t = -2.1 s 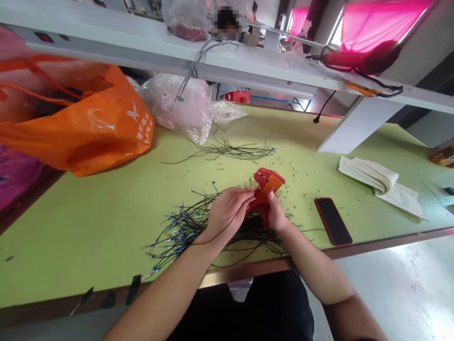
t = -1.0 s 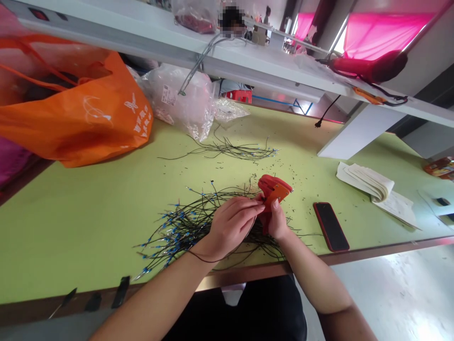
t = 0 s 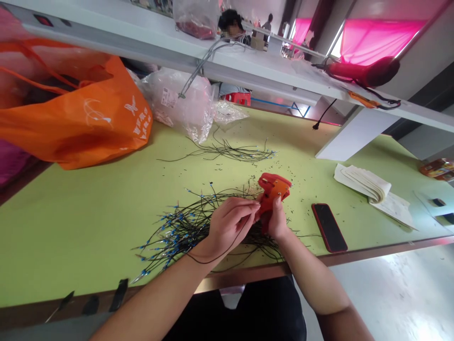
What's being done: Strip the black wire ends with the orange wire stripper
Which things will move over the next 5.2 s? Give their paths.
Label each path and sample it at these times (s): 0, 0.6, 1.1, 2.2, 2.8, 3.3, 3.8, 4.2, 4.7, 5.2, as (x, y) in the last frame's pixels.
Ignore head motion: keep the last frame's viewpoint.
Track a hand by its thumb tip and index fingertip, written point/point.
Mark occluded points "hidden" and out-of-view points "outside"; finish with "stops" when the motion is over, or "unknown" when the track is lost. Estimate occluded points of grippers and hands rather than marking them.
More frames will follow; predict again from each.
orange wire stripper: (271, 196) (316, 184) (317, 186) (304, 182) (281, 191) (282, 194) (276, 191) (264, 203) stops
thin black wire: (223, 254) (233, 238) hidden hidden hidden hidden hidden hidden hidden hidden
thin black wire: hidden hidden hidden (235, 149) (188, 184) (214, 214) (201, 202) (201, 210) (202, 208) (202, 206)
left hand: (253, 210)/(259, 211) (278, 209)/(277, 210) (249, 231)/(250, 210) (247, 143)/(248, 145) (222, 174)/(215, 178) (260, 198)/(256, 196) (239, 187)/(240, 188) stops
right hand: (281, 196)/(259, 207) (330, 178)/(308, 182) (326, 181)/(304, 185) (310, 179)/(295, 181) (274, 191)/(267, 181) (270, 195)/(265, 194) (271, 194)/(260, 198) (267, 203)/(254, 217) (266, 202)/(255, 218) (264, 201)/(258, 218)

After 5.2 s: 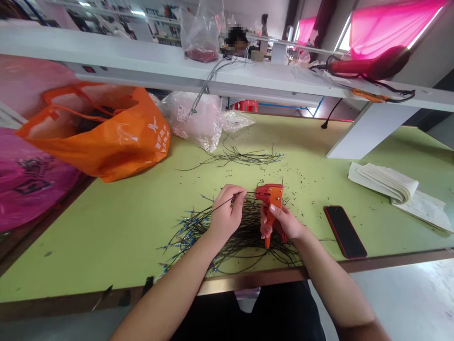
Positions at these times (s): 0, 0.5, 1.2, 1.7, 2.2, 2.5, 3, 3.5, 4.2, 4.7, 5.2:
thin black wire: (212, 210) (211, 205) (219, 233) (224, 258) (222, 261) (224, 260) stops
left hand: (243, 193)/(246, 195) (243, 191)/(243, 195) (246, 198)/(250, 193) (257, 208)/(262, 205) (257, 210)/(263, 208) (258, 212)/(264, 209) (258, 212)/(264, 211) (259, 213)/(265, 212) stops
right hand: (270, 205)/(265, 221) (275, 201)/(267, 218) (278, 198)/(260, 206) (275, 198)/(259, 200) (276, 200)/(258, 201) (276, 200)/(259, 202) (276, 201)/(259, 207) (275, 202)/(260, 213) (277, 202)/(263, 217) (277, 202)/(259, 214) (280, 202)/(259, 210)

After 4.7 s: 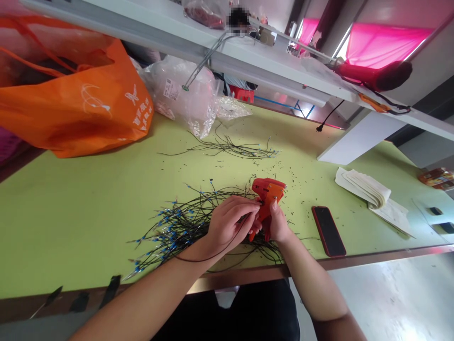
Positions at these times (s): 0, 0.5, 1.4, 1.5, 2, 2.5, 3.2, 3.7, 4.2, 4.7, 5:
left hand: (254, 210)/(260, 210) (254, 212)/(260, 212) (254, 213)/(261, 213) (255, 214)/(262, 214) (256, 217)/(263, 217) (257, 217)/(262, 216) (249, 213)/(257, 212) (245, 209)/(253, 208) (247, 204)/(251, 203) (252, 208)/(258, 210) (254, 211)/(260, 213)
right hand: (275, 200)/(253, 211) (277, 200)/(253, 206) (275, 199)/(254, 208) (274, 200)/(254, 207) (274, 202)/(255, 211) (278, 200)/(256, 207) (286, 197)/(255, 206) (285, 202)/(253, 213) (284, 202)/(255, 211) (274, 203)/(248, 202) (276, 202)/(252, 202)

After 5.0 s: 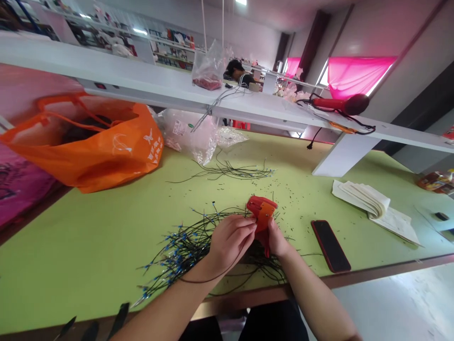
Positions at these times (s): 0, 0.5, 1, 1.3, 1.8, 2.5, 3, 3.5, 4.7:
orange wire stripper: (262, 220) (264, 218) (266, 218) (266, 219) (264, 219) (266, 219) (287, 206) (307, 203) (304, 200)
thin black wire: (219, 275) (220, 275) (220, 276) (220, 276) (221, 276) (219, 278) (217, 263) (231, 264) hidden
left hand: (251, 227)/(256, 228) (252, 229)/(255, 230) (252, 231)/(256, 232) (254, 232)/(257, 233) (254, 235)/(257, 233) (255, 238)/(257, 239) (254, 224)/(253, 223) (279, 237)/(285, 245) (235, 182)/(234, 184)
right hand: (271, 218)/(250, 220) (273, 217)/(253, 219) (272, 218)/(254, 220) (272, 217)/(254, 223) (271, 218)/(251, 228) (274, 217)/(258, 232) (304, 198)/(280, 214) (326, 194)/(299, 203) (315, 192)/(297, 198)

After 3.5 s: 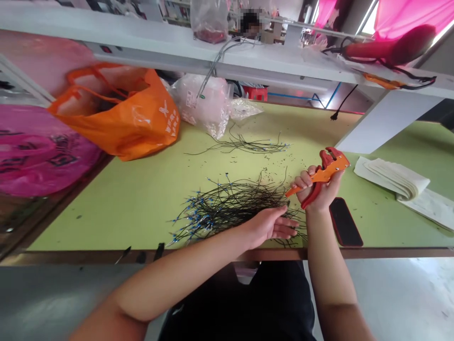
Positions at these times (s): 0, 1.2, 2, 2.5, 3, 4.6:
orange wire stripper: (321, 176) (318, 175) (316, 174) (290, 182) (280, 185) (278, 184)
thin black wire: hidden (250, 149) (237, 129) (201, 210) (187, 232) (152, 194)
left hand: (288, 208)/(293, 216) (248, 156)/(248, 158) (242, 124)/(242, 126) (212, 199)/(211, 199) (202, 212)/(204, 210) (79, 182)/(103, 207)
right hand: (346, 168)/(312, 176) (333, 166)/(311, 172) (328, 166)/(308, 171) (286, 181)/(275, 173) (273, 191)/(266, 183) (267, 190)/(266, 186)

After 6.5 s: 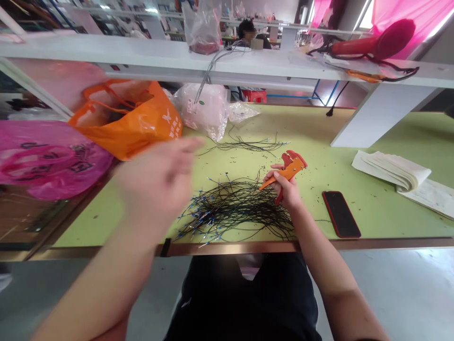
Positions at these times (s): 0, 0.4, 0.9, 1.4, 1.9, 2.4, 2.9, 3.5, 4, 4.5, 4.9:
orange wire stripper: (287, 173) (278, 174) (274, 179) (274, 181) (262, 190) (261, 192) (262, 191) (262, 186) stops
thin black wire: (201, 152) (236, 180) (236, 180) (226, 186) (203, 183) (205, 184) (204, 185) (211, 209) (211, 220) (210, 221) (211, 223)
left hand: (211, 163)/(210, 155) (250, 182)/(252, 178) (249, 187)/(254, 181) (253, 185)/(252, 188) (239, 179)/(239, 182) (241, 180)/(241, 182) (241, 179)/(241, 182) (246, 188)/(247, 189) (252, 193)/(256, 193) (251, 192)/(253, 190) (252, 193)/(253, 191)
right hand: (274, 173)/(274, 168) (267, 178)/(266, 173) (260, 182)/(261, 184) (260, 188)/(261, 189) (261, 194)/(256, 202) (257, 196)/(256, 206) (261, 191)/(254, 200) (268, 185)/(254, 189) (266, 184)/(252, 190) (268, 182)/(251, 193) (264, 184)/(250, 195)

